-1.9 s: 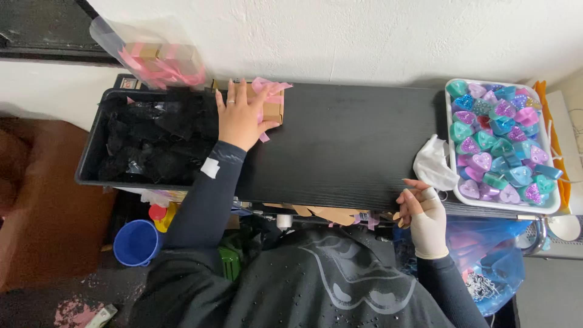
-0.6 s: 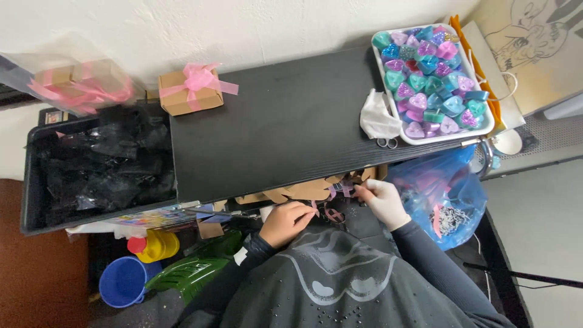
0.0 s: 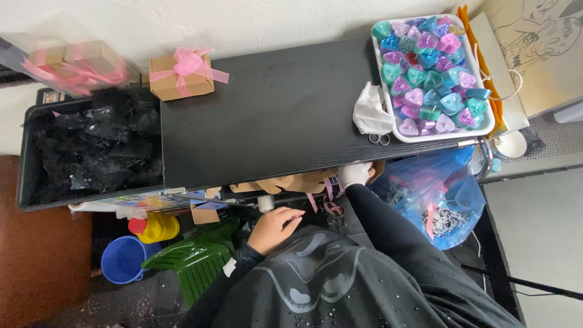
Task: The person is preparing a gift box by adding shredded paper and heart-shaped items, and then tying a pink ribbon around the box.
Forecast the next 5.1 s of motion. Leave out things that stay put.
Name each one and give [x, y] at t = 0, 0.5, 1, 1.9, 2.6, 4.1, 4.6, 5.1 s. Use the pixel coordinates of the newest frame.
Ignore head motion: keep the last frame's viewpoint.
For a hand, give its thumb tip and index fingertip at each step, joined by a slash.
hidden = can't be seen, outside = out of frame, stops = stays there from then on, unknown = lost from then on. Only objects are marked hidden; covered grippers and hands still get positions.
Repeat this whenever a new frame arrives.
folding brown cardboard box: hidden hidden hidden [343, 183] [370, 210] [286, 123] [333, 106] [333, 106]
left hand: [300, 220]/[302, 213] [305, 212]/[308, 204] [356, 160]/[353, 154] [327, 189]/[340, 181] [351, 215]/[380, 219] [270, 156]/[252, 93] [291, 172]/[290, 170] [390, 227]/[401, 225]
right hand: [342, 166]/[351, 155] [352, 162]/[368, 157] [352, 177]/[368, 156] [345, 221]/[365, 163] [395, 227]/[385, 209] [394, 199]/[399, 193] [413, 205]/[437, 218] [375, 208]/[371, 200]

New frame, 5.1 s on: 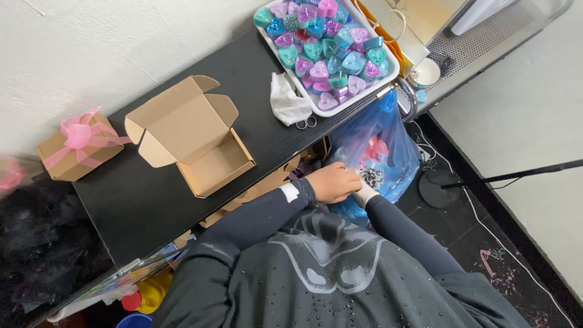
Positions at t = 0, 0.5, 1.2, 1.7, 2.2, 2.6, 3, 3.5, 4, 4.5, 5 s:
bunch of black and white shredded paper: hidden [359, 172] [359, 169] [358, 165] [379, 155] [370, 159] [391, 158] [442, 142] [462, 120] [468, 118] [415, 130]
left hand: [348, 195]/[356, 189] [332, 192]/[330, 182] [330, 194]/[327, 183] [345, 180]/[352, 151] [331, 175]/[330, 176] [367, 184]/[358, 143] [345, 170]/[348, 166] [339, 157]/[338, 155] [343, 161]/[354, 157] [327, 167]/[328, 164] [353, 160]/[362, 151]
right hand: [341, 177]/[335, 172] [367, 164]/[376, 161] [369, 172]/[379, 163] [350, 174]/[365, 154] [399, 141]/[403, 136] [383, 146]/[379, 140] [403, 143]/[407, 140] [467, 122]/[458, 124] [500, 97]/[488, 101] [511, 93]/[497, 100] [437, 114]/[437, 115]

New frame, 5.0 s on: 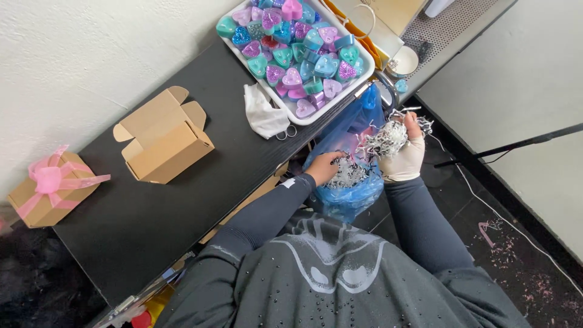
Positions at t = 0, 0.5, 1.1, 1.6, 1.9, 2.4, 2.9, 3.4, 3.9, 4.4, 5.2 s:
folding brown cardboard box: [166, 141] [166, 141] [166, 141] [166, 141] [166, 141] [166, 141] [159, 173] [2, 260] stops
bunch of black and white shredded paper: [391, 137] [401, 134] [420, 132] [353, 155] [264, 166] [149, 227] [113, 250] [166, 196] [159, 198] [180, 161] [177, 196]
left hand: [336, 166]/[343, 155] [371, 177]/[372, 165] [357, 176]/[360, 169] [329, 137]/[364, 139] [254, 159]/[267, 129] [119, 214]/[143, 207] [83, 243]/[82, 222] [142, 185]/[149, 167] [87, 204]/[116, 171] [126, 200]/[150, 170] [151, 189]/[169, 176]
right hand: [411, 117]/[411, 118] [417, 117]/[420, 118] [443, 114]/[446, 114] [363, 133]/[373, 132] [262, 189]/[259, 157] [168, 172]/[151, 151] [193, 205]/[191, 195] [171, 229]/[148, 196] [177, 209]/[142, 200] [170, 169]/[167, 146] [190, 218]/[190, 189]

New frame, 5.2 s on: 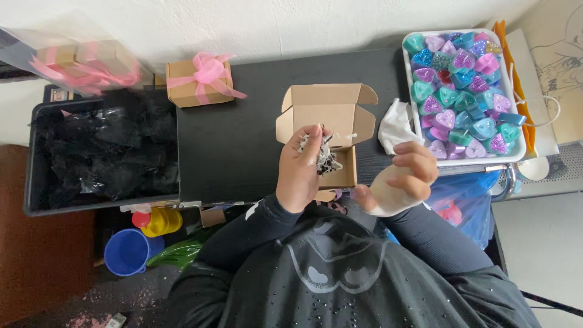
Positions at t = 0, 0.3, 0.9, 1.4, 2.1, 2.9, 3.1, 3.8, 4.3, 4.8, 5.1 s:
folding brown cardboard box: [326, 139] [326, 139] [326, 139] [326, 139] [339, 144] [350, 146] [351, 146] [345, 143] stops
bunch of black and white shredded paper: [322, 153] [320, 156] [327, 156] [327, 147] [333, 172] [328, 172] [327, 168] [323, 162] [332, 163] stops
left hand: [310, 133]/[324, 132] [324, 144]/[333, 128] [306, 138]/[328, 106] [322, 143]/[338, 143] [318, 183]/[323, 161] [323, 199]/[320, 178] [328, 198]/[331, 178] [326, 195]/[327, 177] [323, 186]/[317, 171] [326, 192]/[323, 177] [328, 191]/[327, 174]
right hand: [345, 181]/[374, 161] [310, 178]/[308, 140] [321, 171]/[329, 120] [323, 162]/[346, 99] [343, 199]/[351, 180] [339, 200]/[343, 183] [335, 200]/[335, 182] [331, 201]/[334, 176] [347, 191]/[354, 172] [342, 191]/[352, 172] [332, 202]/[341, 169]

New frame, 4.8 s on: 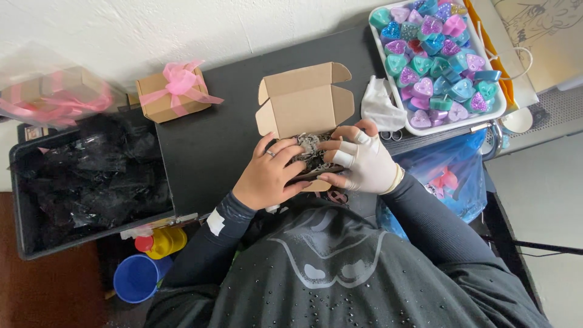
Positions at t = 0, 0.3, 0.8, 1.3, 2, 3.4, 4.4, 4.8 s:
folding brown cardboard box: [306, 129] [306, 130] [306, 131] [305, 127] [303, 128] [299, 128] [288, 102] [282, 94]
bunch of black and white shredded paper: [309, 151] [307, 152] [310, 153] [310, 150] [306, 149] [304, 149] [286, 119] [286, 119]
teal heart-shaped candle: [395, 64] [395, 64] [395, 64] [395, 64] [395, 64] [395, 64] [385, 58] [367, 91]
left hand: [308, 185]/[302, 170] [309, 183]/[306, 166] [306, 179]/[297, 165] [308, 178]/[297, 161] [308, 181]/[302, 164] [311, 182]/[304, 170] [309, 156]/[304, 143] [299, 143]/[297, 140]
right hand: [322, 181]/[328, 160] [315, 193]/[319, 158] [330, 183]/[331, 155] [328, 178]/[331, 160] [320, 176]/[324, 157] [321, 176]/[326, 166] [371, 68]/[408, 50] [362, 101]/[373, 76]

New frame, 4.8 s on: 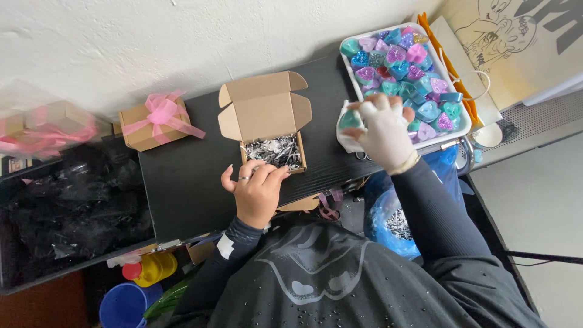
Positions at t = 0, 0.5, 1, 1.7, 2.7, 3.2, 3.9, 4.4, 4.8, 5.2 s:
folding brown cardboard box: [268, 130] [268, 129] [265, 126] [265, 126] [265, 126] [265, 126] [265, 126] [265, 126] [265, 126] [250, 121]
teal heart-shaped candle: [349, 121] [321, 169] [321, 169] [313, 179] [310, 193] [315, 192] [322, 190] [307, 200] [252, 195] [218, 186]
purple glitter heart-shaped candle: [381, 107] [381, 107] [380, 103] [327, 159] [318, 165] [318, 165] [318, 165] [318, 165] hidden hidden
white wiping cloth: [349, 137] [349, 137] [349, 137] [349, 137] [305, 187] [313, 204] [319, 197] [319, 216] [286, 173] [249, 181]
left hand: [287, 172]/[286, 169] [288, 171]/[285, 169] [309, 181]/[300, 168] [321, 191]/[315, 169] [311, 204]/[287, 166] [318, 208]/[289, 175] [327, 227]/[316, 182] [313, 214]/[302, 178] [260, 205]/[250, 182] [227, 198]/[211, 171]
right hand: [345, 130]/[353, 107] [334, 176]/[317, 150] [376, 110]/[382, 90] [329, 171]/[323, 149] [329, 192]/[323, 180] [320, 217]/[326, 212] [333, 197]/[310, 173] [317, 195]/[307, 195] [286, 178]/[305, 168] [257, 184]/[277, 175]

